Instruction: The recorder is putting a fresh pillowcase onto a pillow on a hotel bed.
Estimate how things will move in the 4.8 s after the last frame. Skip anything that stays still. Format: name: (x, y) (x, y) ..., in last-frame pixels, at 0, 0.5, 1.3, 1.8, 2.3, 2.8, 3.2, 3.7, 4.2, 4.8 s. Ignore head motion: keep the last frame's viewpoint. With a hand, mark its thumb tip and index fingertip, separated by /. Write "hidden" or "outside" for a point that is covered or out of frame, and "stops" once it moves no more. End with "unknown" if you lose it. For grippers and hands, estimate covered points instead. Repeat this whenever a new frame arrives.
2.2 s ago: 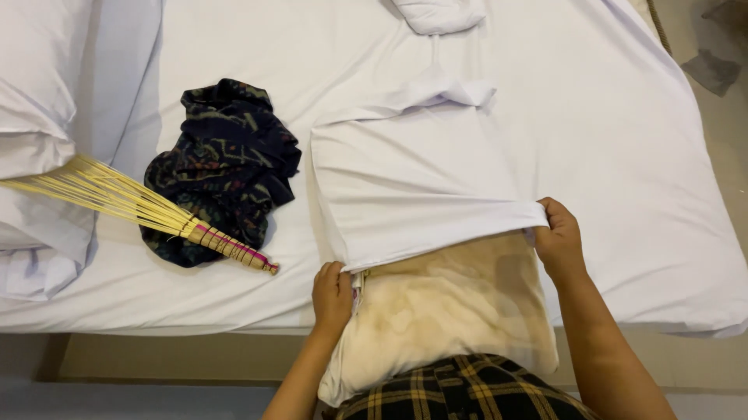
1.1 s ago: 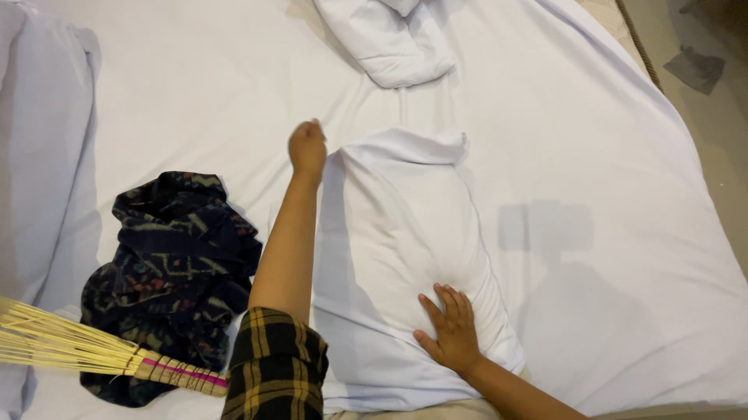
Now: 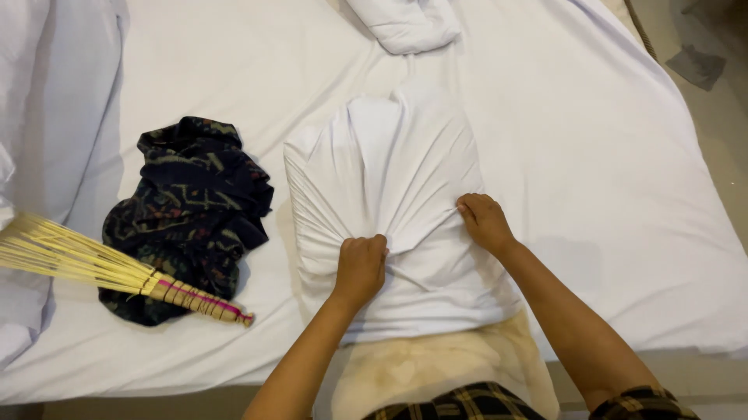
white pillowcase: (395, 222) (405, 218) (417, 221) (403, 232) (387, 235) (394, 231) (405, 241) (399, 232) (409, 205) (410, 225)
stained beige pillow: (432, 362) (421, 354) (412, 361) (419, 366) (409, 361) (406, 361) (411, 369) (410, 363) (407, 358) (415, 351)
left hand: (386, 249)/(383, 253) (371, 262)/(365, 251) (319, 214)/(317, 222) (308, 244)/(314, 256) (298, 280)/(301, 293) (312, 252)/(314, 252) (368, 266)/(361, 250) (369, 284)/(362, 291) (369, 314)/(366, 313) (364, 193)/(362, 190)
right hand: (457, 205)/(458, 209) (472, 247)/(467, 253) (475, 285)/(472, 292) (482, 227)/(480, 231) (490, 216)/(481, 221) (489, 286)/(489, 293) (484, 278)/(496, 265) (464, 269)/(464, 272) (445, 309)/(454, 314) (468, 225)/(476, 228)

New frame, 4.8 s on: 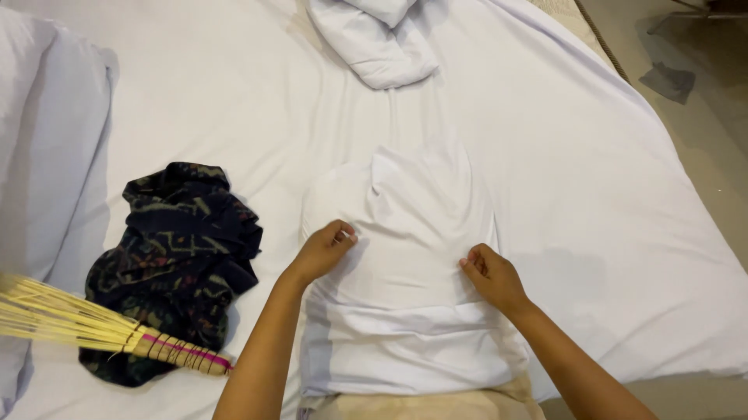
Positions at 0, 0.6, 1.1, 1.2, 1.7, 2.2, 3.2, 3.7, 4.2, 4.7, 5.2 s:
white pillowcase: (403, 268) (404, 238) (418, 240) (416, 237) (405, 235) (401, 258) (394, 270) (475, 184) (324, 193) (325, 219) (324, 231)
stained beige pillow: (421, 406) hidden hidden hidden hidden (417, 400) (440, 416) (569, 368) (364, 354) (368, 357) (375, 379)
left hand: (354, 241)/(351, 237) (357, 170)/(344, 171) (348, 160)/(352, 166) (343, 160)/(349, 164) (352, 196)/(340, 183) (311, 254)/(311, 259) (345, 372)/(305, 346) (390, 303)/(366, 270) (282, 354)/(271, 335) (319, 333)/(275, 300) (336, 333)/(327, 333)
right hand: (462, 264)/(470, 266) (430, 184)/(438, 170) (457, 150)/(479, 151) (460, 143)/(478, 144) (460, 188)/(470, 175) (490, 260)/(497, 258) (501, 320)/(507, 310) (636, 273)/(591, 132) (403, 294)/(412, 262) (413, 278)/(407, 265) (432, 302)/(420, 301)

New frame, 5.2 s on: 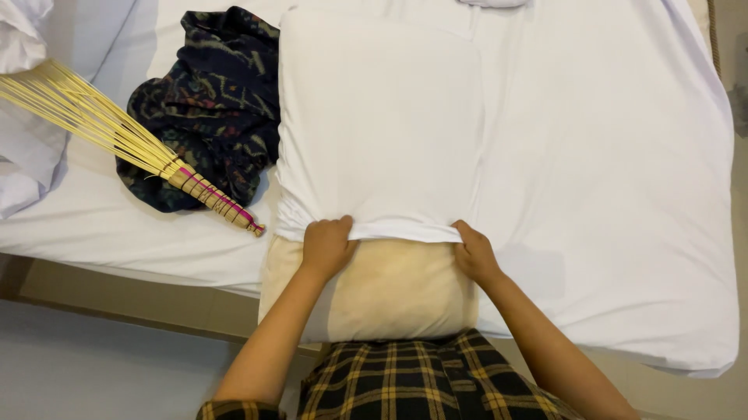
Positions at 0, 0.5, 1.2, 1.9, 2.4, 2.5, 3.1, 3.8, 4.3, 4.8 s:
white pillowcase: (380, 131) (380, 170) (386, 204) (407, 154) (420, 131) (419, 129) (416, 152) (424, 166) (408, 166) (405, 164)
stained beige pillow: (380, 286) (380, 322) (375, 346) (454, 292) (464, 256) (458, 254) (479, 273) (498, 294) (465, 297) (465, 296)
left hand: (356, 234)/(347, 231) (358, 292)/(341, 279) (355, 333)/(349, 317) (397, 256)/(394, 248) (387, 239)/(387, 230) (361, 237)/(360, 226) (389, 285)/(378, 287) (390, 320)/(388, 303) (374, 212)/(371, 208) (361, 205)/(363, 211)
right hand: (459, 239)/(447, 234) (432, 302)/(444, 290) (465, 343)/(466, 324) (508, 225)/(526, 201) (445, 272)/(453, 244) (439, 275)/(455, 246) (400, 265)/(394, 237) (418, 315)/(426, 307) (442, 268)/(441, 252) (448, 200)/(443, 168)

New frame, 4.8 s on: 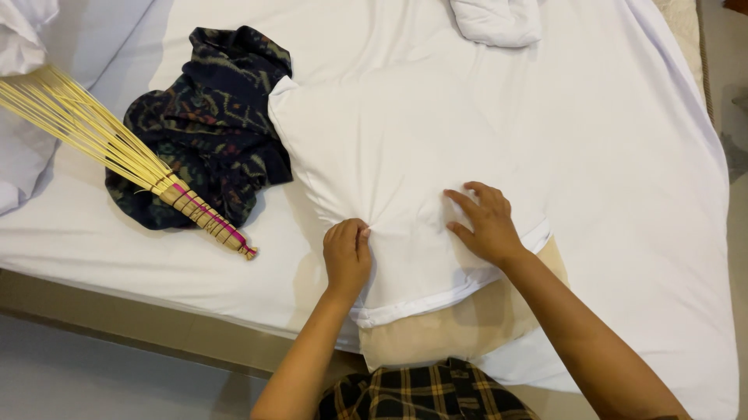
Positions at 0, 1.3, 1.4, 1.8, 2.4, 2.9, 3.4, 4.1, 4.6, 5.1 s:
white pillowcase: (411, 189) (408, 181) (410, 183) (403, 181) (408, 183) (471, 206) (464, 213) (464, 214) (469, 227) (465, 234)
stained beige pillow: (467, 323) (471, 312) (474, 312) (472, 320) (471, 323) (452, 356) (463, 359) (461, 361) (457, 372) (436, 367)
left hand: (367, 227)/(367, 233) (379, 207)/(379, 211) (378, 207)/(379, 213) (395, 239)/(394, 246) (395, 250)/(392, 243) (418, 234)/(416, 229) (412, 261)/(400, 259) (501, 249)/(481, 236) (484, 288)/(479, 270) (389, 158)/(384, 165)
right hand: (451, 226)/(447, 194) (501, 167)/(502, 165) (504, 161)/(502, 161) (451, 181)/(439, 160) (462, 215)/(468, 218) (475, 274)/(486, 270) (537, 239)/(533, 231) (545, 259)/(534, 265) (553, 267)/(546, 263) (561, 210)/(554, 223)

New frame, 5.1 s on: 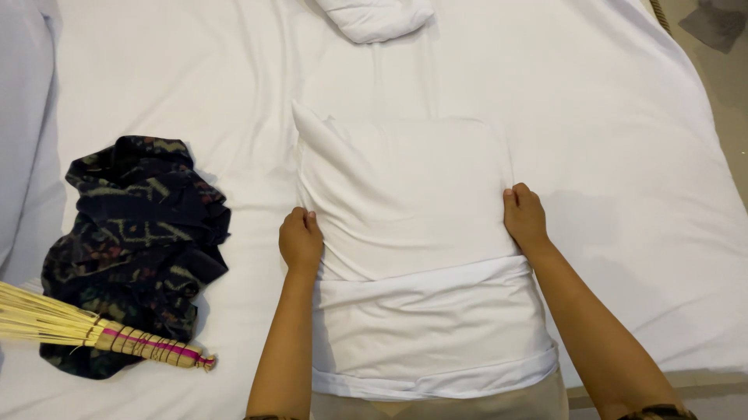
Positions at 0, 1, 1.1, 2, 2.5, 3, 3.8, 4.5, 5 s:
white pillowcase: (418, 254) (415, 266) (420, 275) (420, 289) (415, 285) (414, 287) (475, 238) (377, 210) (316, 225)
stained beige pillow: (432, 408) outside outside outside outside (549, 419) (559, 404) outside outside
left hand: (311, 214)/(311, 221) (303, 249)/(306, 256) (304, 249)/(307, 256) (318, 247)/(307, 244) (413, 250)/(401, 228) (421, 276)/(404, 240) (553, 325)/(506, 257) outside/(317, 294) (340, 407)/(281, 319)
right hand: (507, 188)/(507, 202) (514, 253)/(519, 265) (516, 264)/(521, 273) (532, 269)/(532, 260) (530, 262)/(516, 272) (522, 325)/(515, 310) (645, 260)/(579, 264) (389, 344)/(383, 283) (357, 324)/(341, 321)

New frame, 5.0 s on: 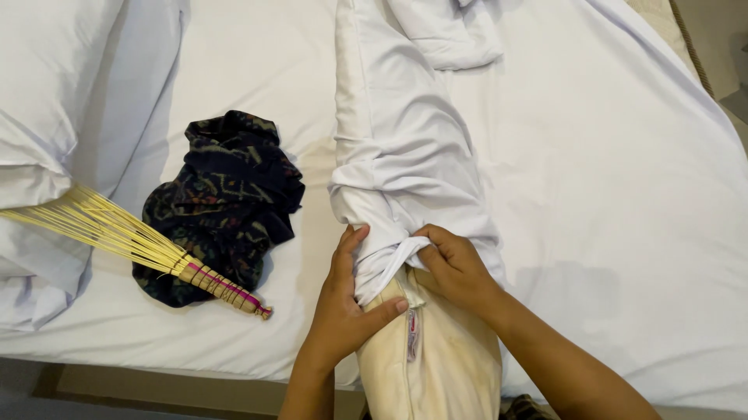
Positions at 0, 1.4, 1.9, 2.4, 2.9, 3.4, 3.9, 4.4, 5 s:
white pillowcase: (409, 157) (354, 230) (357, 228) (386, 198) (416, 151) (431, 157) (418, 163) (429, 166) (443, 142)
stained beige pillow: (430, 350) (381, 383) (378, 385) (460, 309) (460, 271) (448, 286) (395, 303) (422, 294) (459, 265)
left hand: (406, 306)/(366, 230) (340, 287)/(339, 286) (308, 299)/(284, 284) (334, 255)/(315, 271) (470, 254)/(442, 206) (468, 259)/(468, 240) (467, 312)/(472, 287) (500, 279)/(514, 246) (570, 232)/(564, 190)
right hand: (422, 252)/(408, 249) (423, 259)/(422, 262) (443, 291)/(463, 269) (518, 209)/(508, 183) (529, 214)/(524, 214) (547, 266)/(532, 262) (541, 289)/(535, 271) (546, 254)/(549, 260) (529, 199)/(532, 195)

